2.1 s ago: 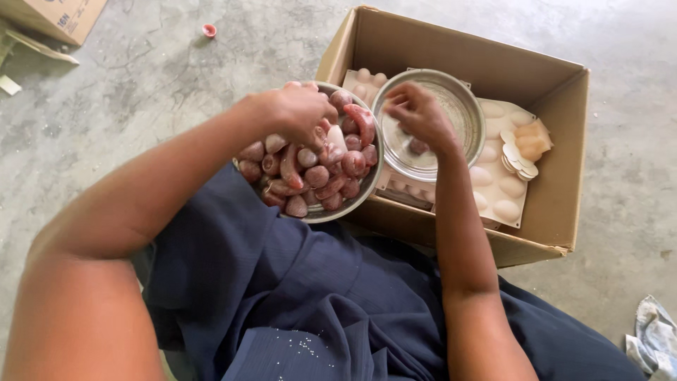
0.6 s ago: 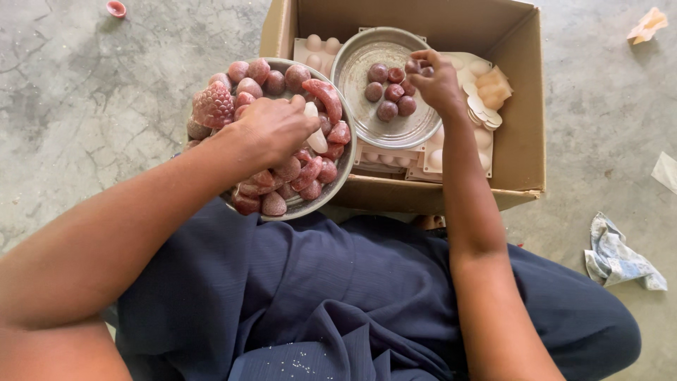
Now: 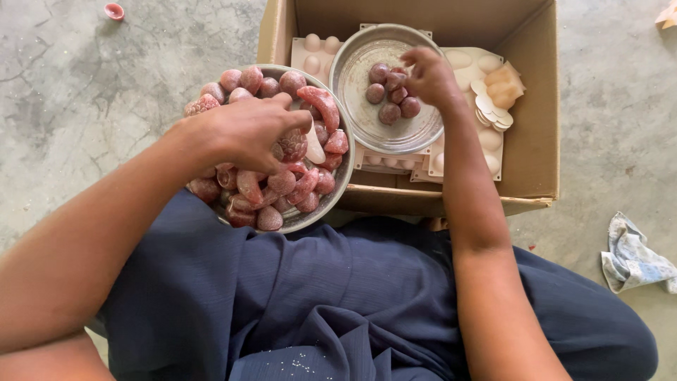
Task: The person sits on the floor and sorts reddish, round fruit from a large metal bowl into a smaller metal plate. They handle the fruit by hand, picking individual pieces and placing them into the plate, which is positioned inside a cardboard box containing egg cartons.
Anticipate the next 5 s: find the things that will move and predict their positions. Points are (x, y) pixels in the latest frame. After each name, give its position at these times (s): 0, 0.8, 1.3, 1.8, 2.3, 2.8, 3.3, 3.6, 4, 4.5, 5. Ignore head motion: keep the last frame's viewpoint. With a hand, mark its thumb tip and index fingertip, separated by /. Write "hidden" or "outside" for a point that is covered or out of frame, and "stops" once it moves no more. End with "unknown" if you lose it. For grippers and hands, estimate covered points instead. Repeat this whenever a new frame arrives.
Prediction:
white banana-shaped piece: (313, 144) (313, 144) (313, 144) (313, 144) (313, 144) (349, 116) (386, 87) (444, 93) (445, 86) (445, 76) (445, 66)
dark raspberry-shaped piece: (293, 144) (410, 55) (405, 57) stops
purple-red round fruit piece: hidden hidden hidden hidden hidden hidden (377, 41) (442, 76) (427, 103) (420, 106) (420, 106)
left hand: (289, 174)/(304, 123) (403, 66)/(414, 41) (398, 61)/(410, 49) (377, 64)/(383, 52) (301, 121)/(306, 82) (242, 159)/(261, 118) (258, 150)/(259, 109) (255, 148)/(260, 116) (259, 146)/(268, 109) (258, 126)/(268, 89) (269, 126)/(276, 86)
right hand: (409, 79)/(405, 60) (421, 73)/(426, 59) (414, 77)/(419, 59) (411, 77)/(418, 63) (411, 56)/(421, 34) (285, 149)/(266, 118) (379, 59)/(383, 33) (440, 75)/(446, 61) (428, 103)/(435, 99) (439, 80)/(439, 80) (463, 59)/(468, 62)

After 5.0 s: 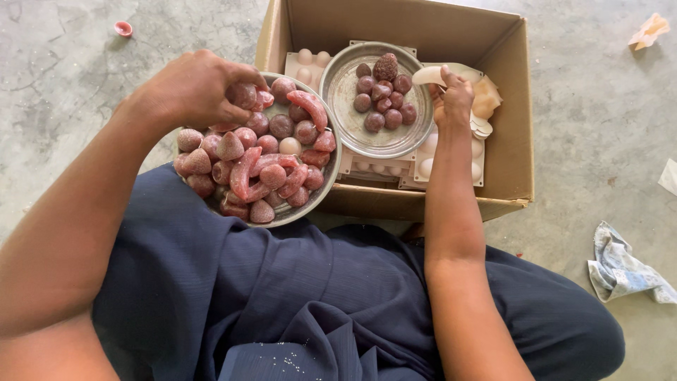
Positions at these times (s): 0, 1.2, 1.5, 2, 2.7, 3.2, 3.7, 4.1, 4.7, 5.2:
white banana-shaped piece: (429, 76) hidden hidden hidden (419, 86) stops
large red raspberry-shaped piece: hidden (361, 100) (359, 92) (355, 82) (351, 69) (346, 75) stops
left hand: (253, 126)/(261, 90) (381, 93)/(383, 61) (389, 88)/(407, 61) (361, 58)/(361, 55) (355, 72)/(342, 40) (353, 135)/(357, 125) (363, 112)/(363, 113) (340, 99)/(334, 67) (252, 126)/(266, 76) (242, 129)/(255, 74)
right hand: (446, 69)/(451, 72) (423, 73)/(432, 76) (408, 62)/(400, 57) (420, 51)/(419, 43) (344, 102)/(343, 96) (404, 67)/(401, 64) (399, 68)/(397, 65) (391, 71)/(388, 65) (316, 157)/(297, 120) (306, 153)/(294, 103)

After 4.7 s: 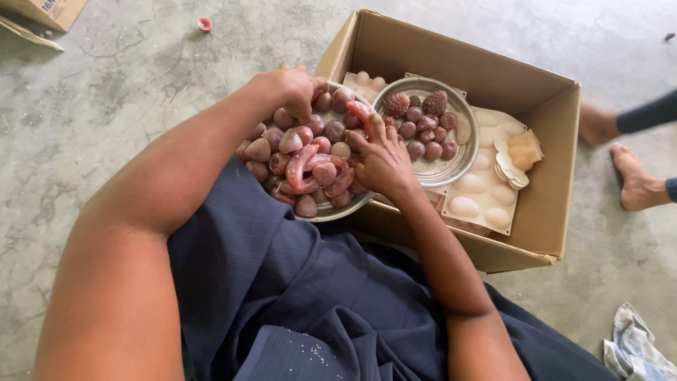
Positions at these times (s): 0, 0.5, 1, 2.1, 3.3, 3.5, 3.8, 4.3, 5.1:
red curved banana-shaped piece: (361, 113) (354, 116) (372, 102) (424, 165) (412, 151) (422, 157) (418, 164) (419, 169) (413, 163)
red round fruit piece: hidden hidden (366, 124) hidden (429, 167) (438, 168) (433, 171) hidden hidden
left hand: (305, 129)/(325, 88) (295, 130)/(317, 84) (298, 110)/(312, 85) (312, 105)/(327, 90) (312, 109)/(327, 92) (313, 108)/(328, 90) (313, 108)/(332, 91) (308, 118)/(326, 95) (309, 117)/(338, 102)
right hand: (359, 168)/(348, 131) (350, 163)/(349, 115) (366, 136)/(372, 113) (452, 156)/(461, 150) (416, 154)/(419, 145) (432, 155)/(431, 146) (429, 154)/(427, 160) (425, 177)/(419, 167) (421, 175)/(431, 164)

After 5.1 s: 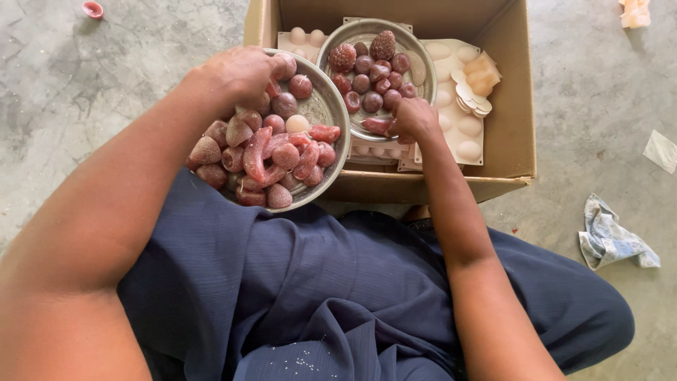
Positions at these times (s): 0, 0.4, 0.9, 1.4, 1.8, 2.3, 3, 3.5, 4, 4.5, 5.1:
red round fruit piece: hidden hidden hidden hidden hidden hidden (426, 101) (408, 110) (393, 117) (401, 116) (412, 113)
left hand: (256, 103)/(284, 78) (257, 103)/(284, 75) (259, 103)/(282, 77) (259, 104)/(285, 74) (258, 104)/(286, 74) (263, 103)/(280, 82) (260, 89)/(278, 74) (291, 84)/(302, 69) (287, 88)/(299, 70) (284, 89)/(299, 66) (304, 90)/(306, 75)
right hand: (389, 136)/(397, 122) (377, 110)/(386, 113) (399, 115)/(411, 99) (407, 113)/(405, 104) (398, 121)/(404, 100) (414, 102)/(426, 98) (421, 105)/(435, 94) (404, 113)/(408, 101) (397, 126)/(402, 96) (394, 120)/(379, 70) (379, 108)/(373, 65)

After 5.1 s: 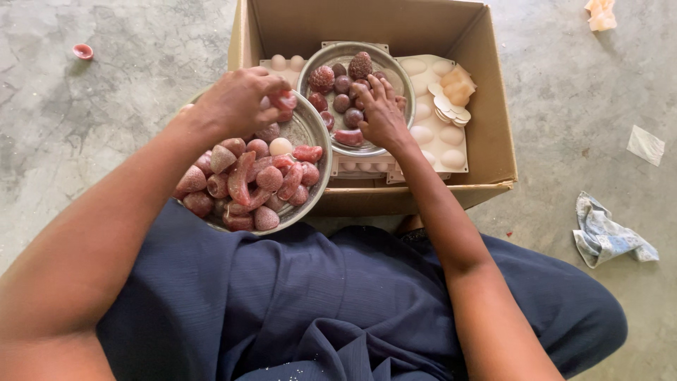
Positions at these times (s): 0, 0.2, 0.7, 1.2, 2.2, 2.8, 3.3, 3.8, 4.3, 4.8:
pale pink round fruit piece: hidden (294, 106) (292, 106) (286, 95) (300, 101) (314, 104) (346, 93) (334, 102) (337, 103) (341, 105)
red hollow round fruit piece: (286, 101) (316, 100) (397, 75) (408, 105) (415, 112) stops
left hand: (287, 113)/(288, 98) (309, 110)/(318, 92) (311, 111)/(308, 103) (311, 95)/(306, 99) (313, 112)/(307, 99) (326, 127)/(309, 96) (278, 128)/(282, 120) (271, 149)/(300, 121) (283, 137)/(297, 130) (292, 94)/(291, 73)
right hand: (365, 122)/(355, 82) (326, 106)/(321, 81) (388, 81)/(396, 65) (407, 104)/(402, 91) (342, 108)/(341, 103) (340, 98)/(331, 82) (343, 107)/(346, 84) (341, 108)/(332, 86) (307, 124)/(297, 92) (386, 68)/(388, 58)

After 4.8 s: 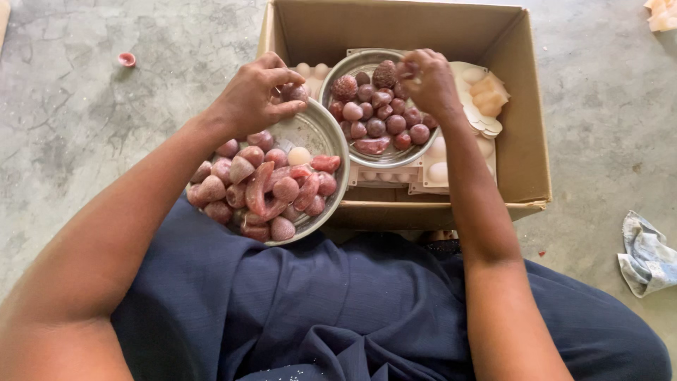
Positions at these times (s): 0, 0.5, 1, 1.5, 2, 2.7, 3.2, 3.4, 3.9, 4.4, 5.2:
small cream ball: (299, 157) (299, 157) (299, 157) (299, 157) (299, 157) (315, 143) (327, 133) (350, 77) (351, 72) stops
left hand: (299, 105)/(299, 84) (369, 54)/(369, 51) (369, 77)/(369, 61) (266, 157)/(270, 125) (297, 191)/(306, 151) (325, 175)/(324, 158) (326, 136)/(333, 126) (346, 85)/(349, 64) (350, 68)/(352, 59) (276, 125)/(278, 95) (268, 130)/(275, 126)
right hand: (401, 75)/(403, 65) (422, 94)/(423, 82) (418, 76)/(421, 66) (361, 111)/(358, 96) (327, 190)/(309, 169) (404, 66)/(408, 45) (424, 64)/(429, 53) (434, 63)/(439, 48) (424, 83)/(430, 75) (416, 85)/(422, 80) (306, 113)/(311, 87)

